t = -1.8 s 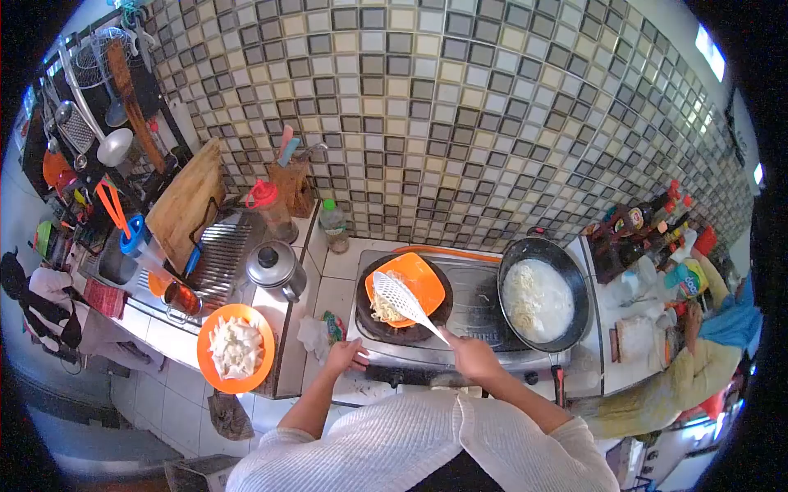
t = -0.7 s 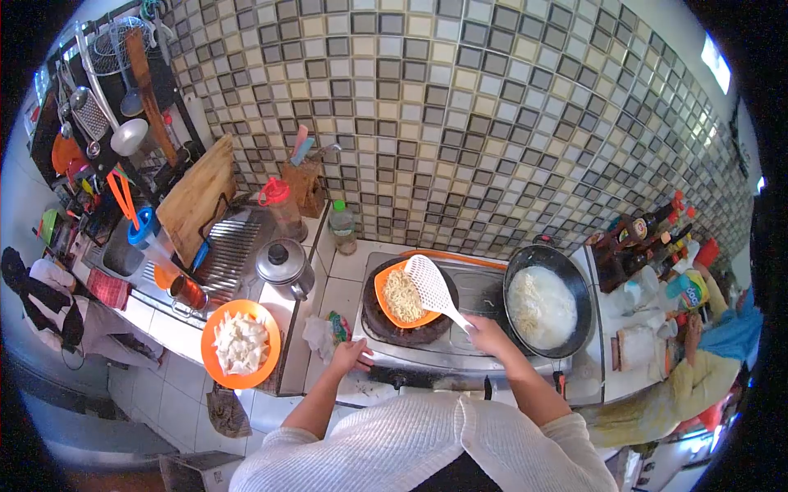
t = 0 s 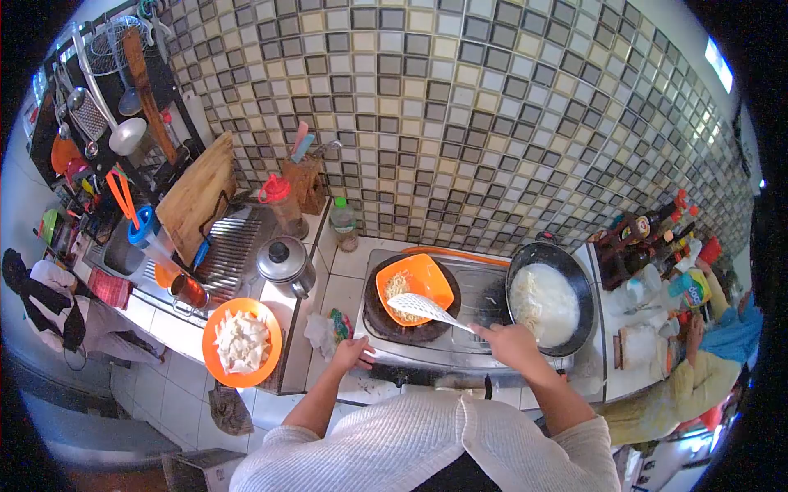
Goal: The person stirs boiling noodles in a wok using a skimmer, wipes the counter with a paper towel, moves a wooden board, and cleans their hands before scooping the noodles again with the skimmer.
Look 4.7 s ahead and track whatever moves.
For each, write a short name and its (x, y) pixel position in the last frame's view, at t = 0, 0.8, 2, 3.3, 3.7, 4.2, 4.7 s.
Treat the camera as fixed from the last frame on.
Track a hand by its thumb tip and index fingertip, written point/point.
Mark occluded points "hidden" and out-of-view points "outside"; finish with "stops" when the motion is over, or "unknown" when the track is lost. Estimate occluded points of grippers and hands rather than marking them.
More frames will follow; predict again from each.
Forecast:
white plastic skimmer: (427, 309) (441, 270) (442, 314) (458, 298) (562, 286) (570, 326) (560, 311)
right hand: (498, 342)/(477, 328) (498, 296)/(486, 287) (509, 313)/(497, 309) (491, 351)/(491, 336) (568, 332)/(575, 318) (576, 351)/(578, 345) (568, 347)/(573, 337)

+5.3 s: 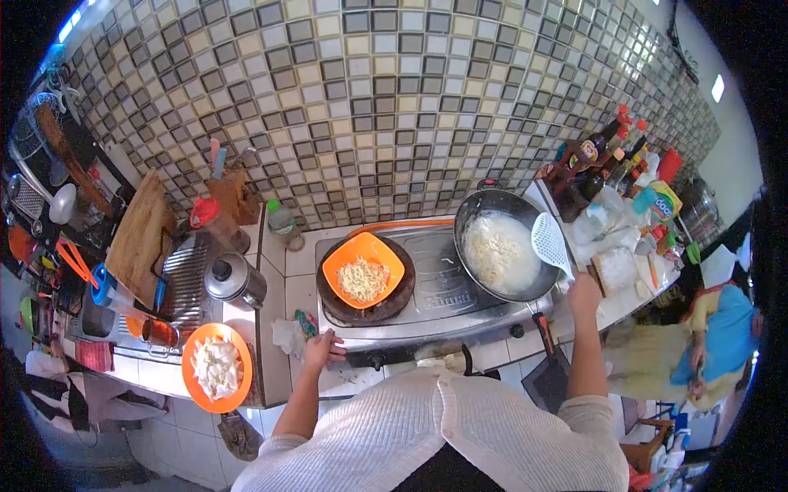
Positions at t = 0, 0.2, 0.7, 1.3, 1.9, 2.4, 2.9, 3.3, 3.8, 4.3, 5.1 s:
white plastic skimmer: (554, 247) (545, 258) (500, 251) (533, 246) (517, 249) (532, 237) (539, 240) (524, 255) (471, 244) (369, 269) (373, 275)
right hand: (575, 283)/(575, 270) (566, 289)/(568, 281) (517, 278)/(515, 277) (552, 282)/(555, 270) (557, 277)/(551, 265) (560, 286)/(556, 270) (567, 296)/(560, 273) (563, 303)/(555, 281) (490, 299)/(492, 284) (409, 307)/(405, 280) (458, 308)/(455, 300)

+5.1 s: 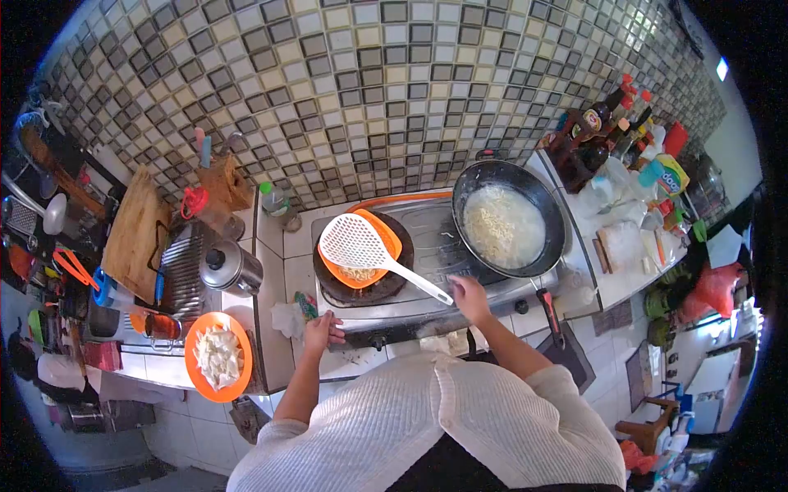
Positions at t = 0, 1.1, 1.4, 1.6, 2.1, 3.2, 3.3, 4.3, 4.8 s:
left hand: (329, 312)/(339, 324) (330, 312)/(339, 324) (329, 312)/(339, 324) (330, 312)/(340, 325) (328, 312)/(339, 325) (329, 353)/(332, 353) (326, 355)/(330, 355) (361, 423)/(360, 418) (299, 403)/(301, 401)
right hand: (458, 285)/(455, 277) (450, 274)/(451, 256) (447, 274)/(444, 258) (451, 281)/(446, 272) (472, 305)/(469, 302) (500, 359)/(498, 357) (500, 365)/(497, 361) outside outside

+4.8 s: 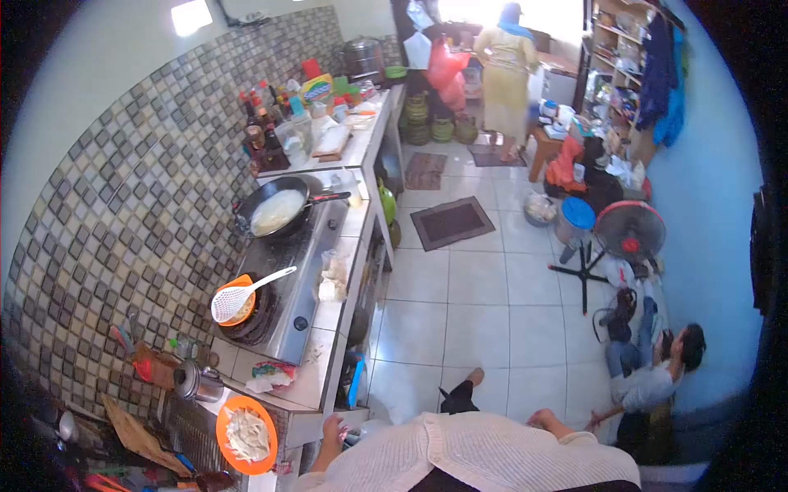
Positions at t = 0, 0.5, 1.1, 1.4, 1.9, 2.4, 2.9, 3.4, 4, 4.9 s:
white paper towel: hidden hidden hidden hidden hidden hidden hidden (256, 381) (205, 347) (319, 310)
left hand: (337, 417)/(340, 418) (381, 403)/(380, 399) (424, 410)/(423, 403) (417, 403)/(418, 399) (370, 432)/(366, 431) (386, 406)/(384, 409) (352, 352)/(352, 355) (260, 373)/(259, 380) (207, 350)/(209, 354) (327, 358)/(322, 355)
right hand: (526, 423)/(527, 423) outside outside outside (531, 375)/(532, 369) (548, 356)/(549, 356) (477, 309)/(477, 308) (414, 278)/(414, 278) (414, 276)/(417, 276) (332, 312)/(328, 310)

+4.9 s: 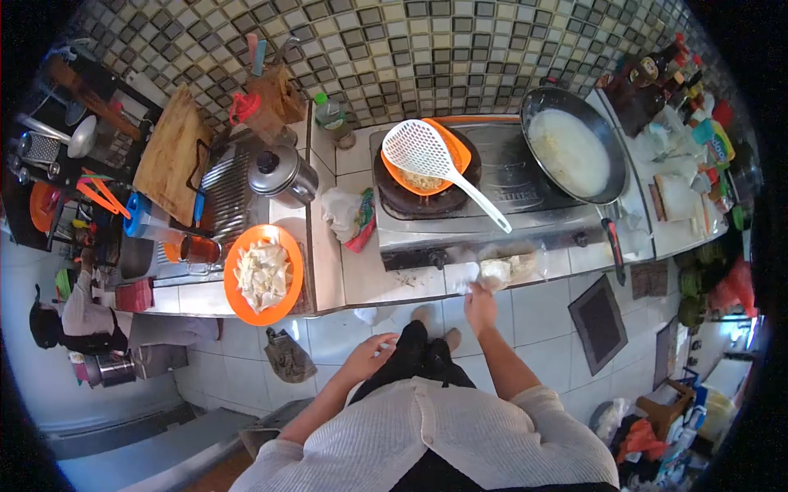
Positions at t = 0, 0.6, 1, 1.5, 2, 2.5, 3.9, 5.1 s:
white paper towel: (464, 277) (416, 279) (390, 277) (382, 276) (377, 273) (354, 291) (346, 264) (481, 264)
left hand: (394, 350)/(398, 336) (259, 326)/(262, 328) (218, 310)/(223, 306) (219, 309)/(225, 306) (371, 301)/(383, 307) (364, 295)/(373, 292) (362, 300)/(368, 301) (363, 300)/(370, 303)
right hand: (467, 298)/(468, 288) (412, 288)/(414, 280) (391, 286)/(393, 272) (383, 291)/(379, 282) (387, 291)/(377, 277) (366, 309)/(360, 297) (358, 278)/(349, 268) (481, 284)/(481, 270)

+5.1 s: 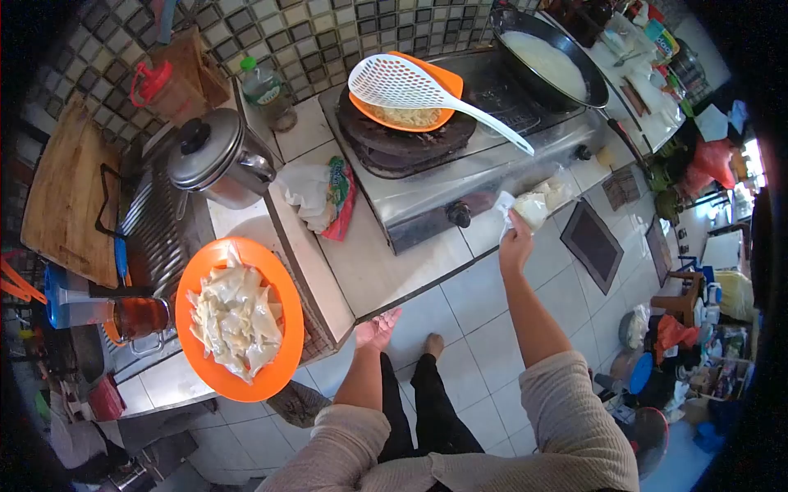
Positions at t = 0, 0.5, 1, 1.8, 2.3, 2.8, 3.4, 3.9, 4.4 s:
white paper towel: (505, 205) (499, 215) (418, 256) (526, 195) (394, 263) (352, 253) (352, 256) (340, 186) (313, 213)
crumpled white bag with red-green wrapper: (318, 197) (318, 197) (318, 197) (318, 197) (318, 197) (318, 197) (318, 197) (304, 150) (304, 149)
left hand: (369, 306)/(380, 307) (369, 301)/(384, 302) (382, 294)/(402, 291) (381, 299)/(397, 292) (377, 299)/(392, 295) (372, 300)/(383, 294) (373, 301)/(381, 303) stops
right hand: (513, 229)/(508, 212) (490, 232)/(486, 215) (432, 281)/(420, 263) (518, 214)/(519, 197) (414, 286)/(400, 270) (378, 281)/(364, 263) (378, 279)/(361, 262) (351, 213)/(339, 190) (323, 230)/(309, 217)

